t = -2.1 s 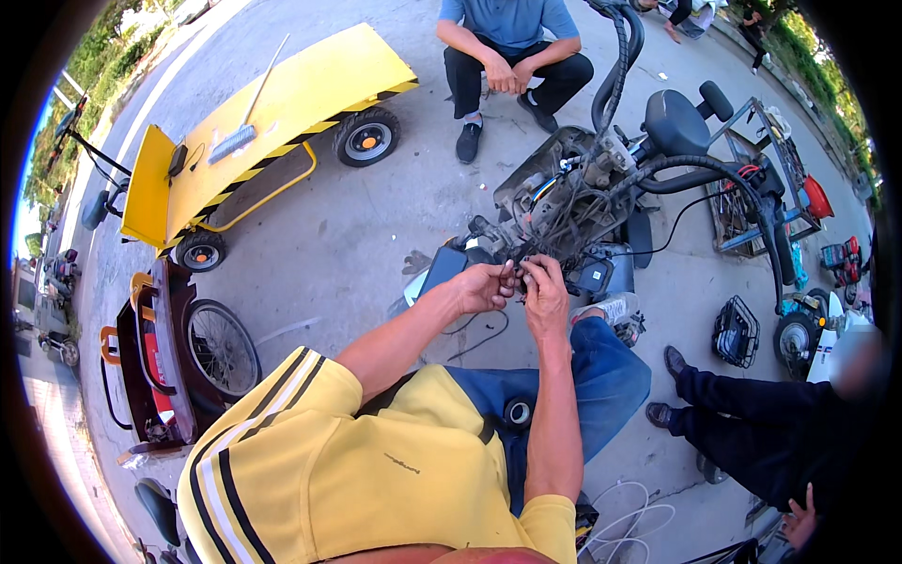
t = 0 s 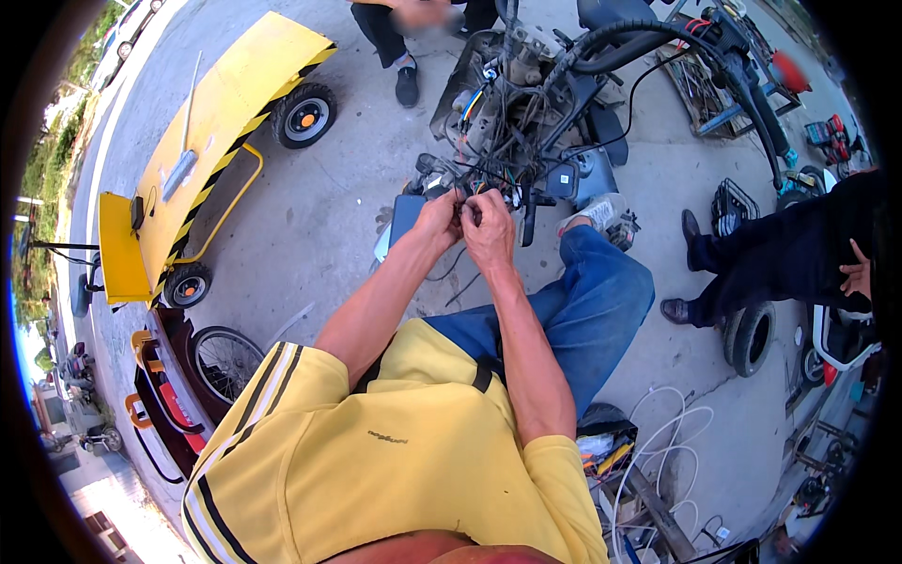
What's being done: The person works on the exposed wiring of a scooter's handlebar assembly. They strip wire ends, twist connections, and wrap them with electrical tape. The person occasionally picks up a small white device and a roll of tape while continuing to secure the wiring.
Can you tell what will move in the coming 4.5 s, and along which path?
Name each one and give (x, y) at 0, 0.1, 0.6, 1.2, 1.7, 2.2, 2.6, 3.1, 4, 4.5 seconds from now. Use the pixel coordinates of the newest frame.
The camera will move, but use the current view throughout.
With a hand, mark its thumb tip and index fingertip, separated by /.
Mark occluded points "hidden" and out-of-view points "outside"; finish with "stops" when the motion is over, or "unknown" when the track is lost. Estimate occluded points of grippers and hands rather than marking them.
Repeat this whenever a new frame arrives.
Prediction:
thin black scooter wires: (462, 206) (463, 208) (464, 210) (466, 208) (461, 204) (462, 211) (462, 212) (465, 212) (466, 182) (455, 156)
left hand: (459, 194)/(464, 196) (463, 197)/(467, 199) (467, 197)/(470, 204) (465, 194)/(470, 196) (454, 190)/(462, 194) (455, 194)/(461, 197) (460, 198)/(464, 205) (464, 194)/(468, 199) (467, 187)/(467, 197) (452, 148)/(451, 151)
right hand: (466, 206)/(470, 207) (469, 209)/(471, 207) (469, 218)/(470, 211) (470, 218)/(475, 209) (466, 222)/(470, 205) (466, 224)/(468, 206) (464, 228)/(466, 213) (469, 225)/(471, 216) (504, 239)/(505, 230) (530, 302)/(534, 289)

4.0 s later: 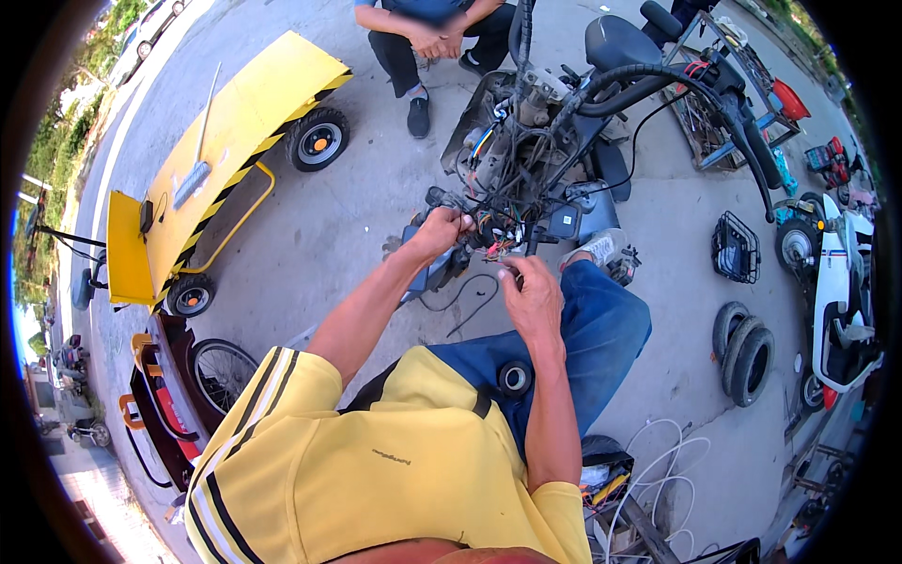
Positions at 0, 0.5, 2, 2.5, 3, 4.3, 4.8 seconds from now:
roll of black electrical tape: (514, 378) (514, 378) (543, 347) (552, 339) (553, 335) (550, 327) (547, 325)
thin black scooter wires: (472, 216) (464, 191) hidden hidden hidden hidden hidden
left hand: (473, 221)/(473, 230) (461, 182)/(460, 186) (507, 309)/(512, 301) (530, 343)/(542, 332) (530, 340)/(538, 331) (524, 336)/(525, 325) (510, 334)/(510, 327)
right hand: (507, 273)/(509, 264) (531, 334)/(534, 322) (540, 369)/(546, 362) (535, 362)/(554, 349) (538, 356)/(556, 345) (534, 350)/(551, 336) (538, 342)/(552, 333)

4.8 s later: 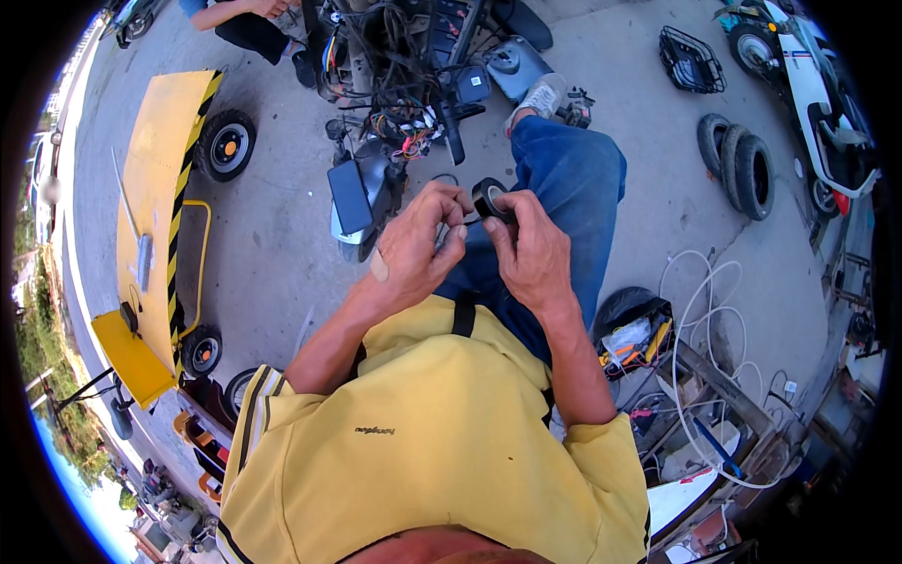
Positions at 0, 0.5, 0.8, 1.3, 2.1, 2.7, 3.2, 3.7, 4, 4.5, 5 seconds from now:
roll of black electrical tape: (492, 200) (495, 187) (495, 175) (496, 202) (499, 283) (489, 287) hidden hidden hidden hidden hidden
thin black scooter wires: hidden hidden hidden hidden (345, 113) (356, 96) (346, 95) (336, 94) (339, 91) (340, 85) (333, 86)
short strip of black tape: hidden hidden hidden hidden (315, 114) (323, 90) (307, 101) (304, 101) (304, 96) (308, 95) (299, 98)
left hand: (455, 228)/(449, 222) (483, 226)/(455, 196) (477, 212)/(484, 180) (487, 248)/(492, 227) (329, 115)/(319, 108) (345, 87)/(322, 81) (338, 86)/(312, 85) (329, 92)/(306, 86) (328, 88)/(308, 80) (334, 89)/(312, 78) (324, 89)/(303, 81)
right hand: (492, 223)/(504, 206) (496, 213)/(506, 200) (499, 210)/(507, 190) (510, 229)/(512, 214) (505, 305)/(504, 293) (368, 111)/(364, 93) (345, 100)/(349, 92) stops

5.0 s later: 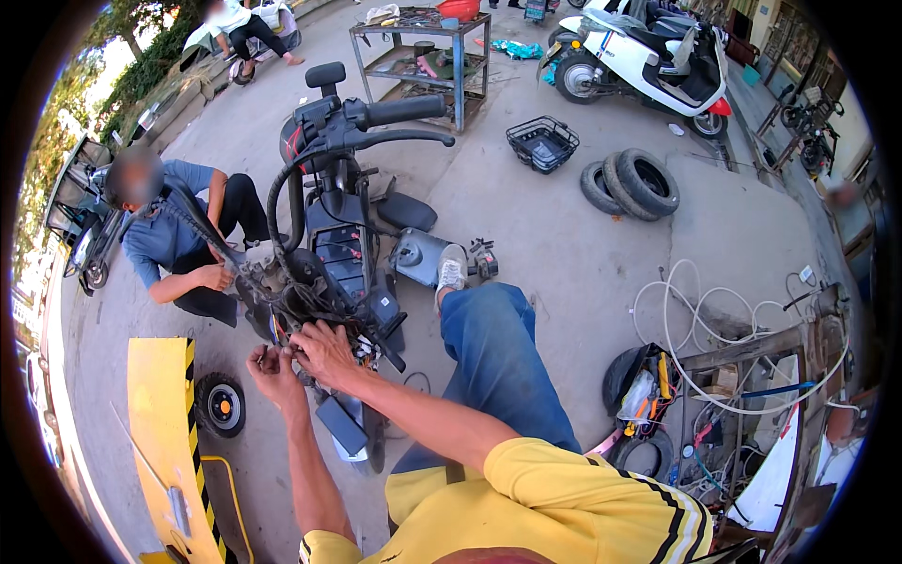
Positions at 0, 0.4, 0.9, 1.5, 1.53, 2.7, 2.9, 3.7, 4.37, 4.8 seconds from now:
thin black scooter wires: (287, 345) (290, 352) (300, 349) (300, 351) (299, 351) (305, 364) (306, 367) (300, 354) stops
short strip of black tape: (268, 361) (271, 366) (290, 354) (291, 356) (290, 356) (283, 381) (299, 372) (296, 354) stops
left hand: (283, 350)/(265, 348) (276, 355)/(272, 352) (284, 360)/(288, 351) (277, 363)/(286, 353) (277, 364)/(287, 354) (295, 386)/(279, 367) (307, 387)/(292, 370) (293, 355)/(296, 357) (292, 353)/(292, 357) (291, 353)/(287, 355)
right hand: (299, 355)/(298, 345) (303, 354)/(301, 348) (307, 351)/(306, 346) (307, 353)/(304, 345) (307, 353)/(305, 345) (317, 358)/(313, 364) (315, 365)/(310, 369) (304, 356)/(303, 345) stops

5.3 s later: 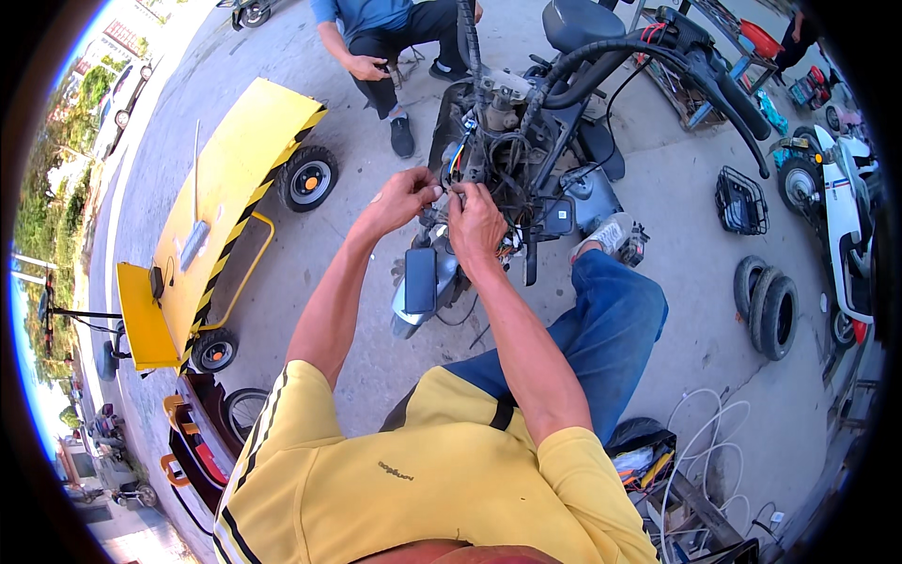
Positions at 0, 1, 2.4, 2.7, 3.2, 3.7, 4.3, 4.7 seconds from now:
thin black scooter wires: (448, 190) (455, 196) (457, 199) (458, 200) (464, 206) (469, 196) (470, 203) (455, 203)
left hand: (438, 192)/(433, 195) (451, 198)/(445, 200) (448, 190)/(439, 181) (453, 200)/(446, 193) (463, 193)/(461, 191) (464, 190)/(469, 187) (471, 208)/(464, 199) (467, 197)/(461, 194)
right hand: (454, 195)/(458, 187) (459, 200)/(463, 195) (460, 204)/(461, 198) (461, 206)/(460, 199) (464, 212)/(463, 195) (474, 200)/(473, 186) (477, 200)/(480, 200) (459, 198)/(466, 195)

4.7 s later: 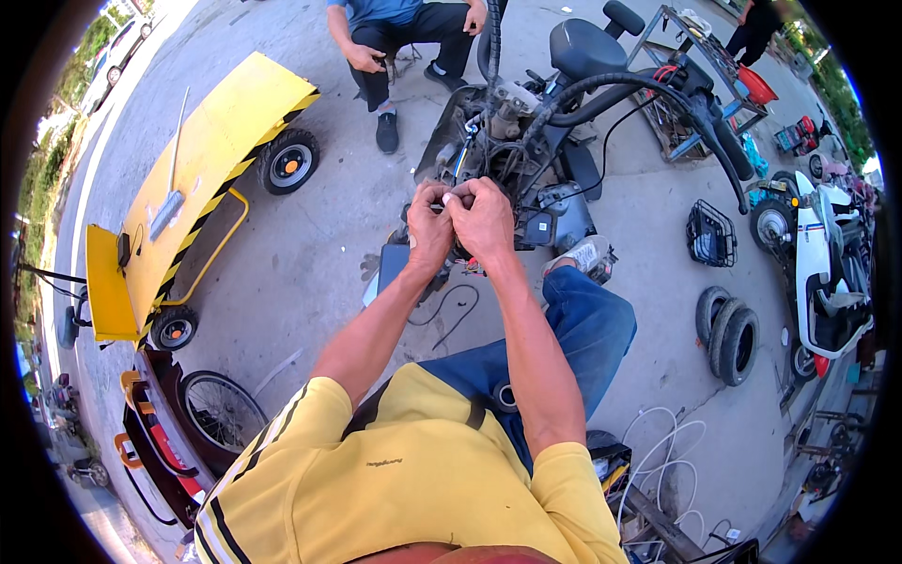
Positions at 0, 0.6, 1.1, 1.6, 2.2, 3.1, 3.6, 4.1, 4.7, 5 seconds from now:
thin black scooter wires: (444, 203) (450, 189) (437, 187) (439, 181) (441, 180) (468, 200) (453, 199) (452, 186) stops
left hand: (456, 198)/(450, 195) (443, 192)/(449, 197) (438, 184)/(443, 189) (438, 182)/(445, 182) (440, 190)/(441, 183) (465, 208)/(462, 194) (462, 199)/(452, 190) (446, 190)/(452, 193) (451, 189)/(446, 187) (454, 192)/(454, 189)
right hand: (450, 199)/(457, 196) (461, 188)/(455, 180) (452, 195)/(449, 179) (445, 194)/(447, 178) (447, 191)/(449, 181) (476, 196)/(476, 193) (459, 198)/(463, 200) (469, 190)/(459, 177) stops

